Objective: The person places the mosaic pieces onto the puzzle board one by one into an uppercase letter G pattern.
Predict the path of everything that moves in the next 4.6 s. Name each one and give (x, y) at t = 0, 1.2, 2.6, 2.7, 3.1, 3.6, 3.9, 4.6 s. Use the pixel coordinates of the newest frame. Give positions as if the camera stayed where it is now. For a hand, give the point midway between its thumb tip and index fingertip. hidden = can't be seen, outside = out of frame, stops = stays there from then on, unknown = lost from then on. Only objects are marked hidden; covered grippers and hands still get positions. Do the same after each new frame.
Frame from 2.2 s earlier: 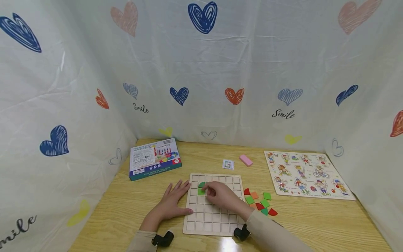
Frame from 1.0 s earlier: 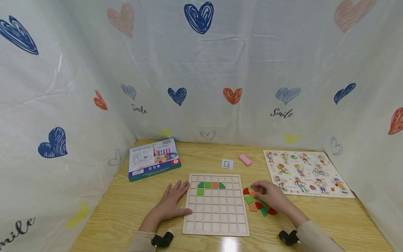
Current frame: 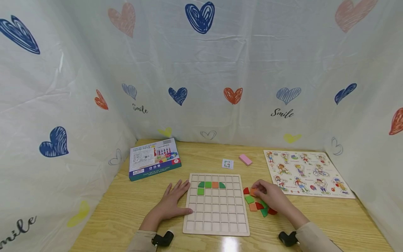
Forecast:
orange square tile: (253, 192) (209, 197) (200, 199) stops
right hand: (252, 192) (208, 197) (198, 201) (200, 200) (214, 199) (243, 195) (258, 195) (267, 199)

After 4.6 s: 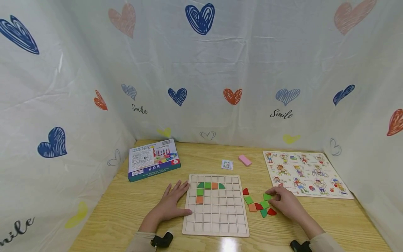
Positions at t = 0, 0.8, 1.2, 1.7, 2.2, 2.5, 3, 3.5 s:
light green square tile: (268, 197) (261, 193) (247, 196) (223, 203) (202, 206) (199, 206) stops
right hand: (267, 200) (261, 195) (246, 196) (221, 203) (200, 206) (197, 208) (197, 211) (202, 210)

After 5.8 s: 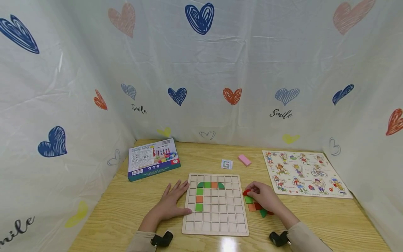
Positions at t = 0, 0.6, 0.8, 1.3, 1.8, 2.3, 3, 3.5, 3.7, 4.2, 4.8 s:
red quarter-circle tile: (246, 193) (237, 192) (229, 198) (209, 210) (200, 215) stops
right hand: (246, 194) (235, 194) (226, 198) (207, 210) (197, 216) (197, 219) (198, 219) (199, 218) (200, 218) (220, 207) (245, 199)

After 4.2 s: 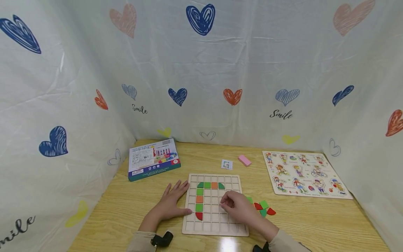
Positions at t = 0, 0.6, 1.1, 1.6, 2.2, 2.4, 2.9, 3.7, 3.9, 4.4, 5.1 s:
light green square tile: (250, 200) (250, 200) (250, 198) (251, 198) (248, 198) (245, 198) (231, 207) (207, 217) stops
right hand: (220, 207) (245, 200) (248, 200) (250, 200) (248, 197) (245, 198) (229, 206) (205, 218) (205, 219) (205, 220) (221, 212)

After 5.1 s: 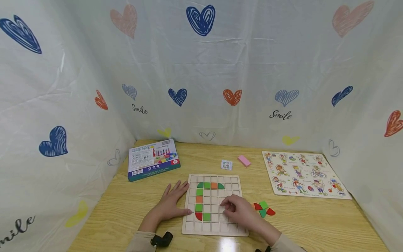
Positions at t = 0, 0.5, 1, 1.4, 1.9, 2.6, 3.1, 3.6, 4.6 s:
orange square tile: hidden hidden (251, 207) (251, 205) (246, 203) (227, 209) (215, 216) stops
right hand: (221, 212) (244, 206) (249, 210) (249, 207) (244, 203) (224, 210) (213, 217) (212, 221) (231, 211)

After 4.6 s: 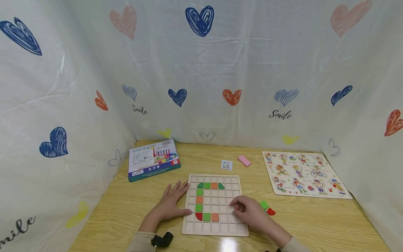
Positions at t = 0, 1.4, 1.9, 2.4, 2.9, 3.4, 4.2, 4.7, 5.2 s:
dark green quarter-circle tile: hidden (262, 215) (259, 214) (249, 207) (234, 210) (224, 216) stops
right hand: (231, 211) (261, 218) (259, 217) (247, 210) (232, 212) (222, 218) (220, 220) (223, 218) (241, 210)

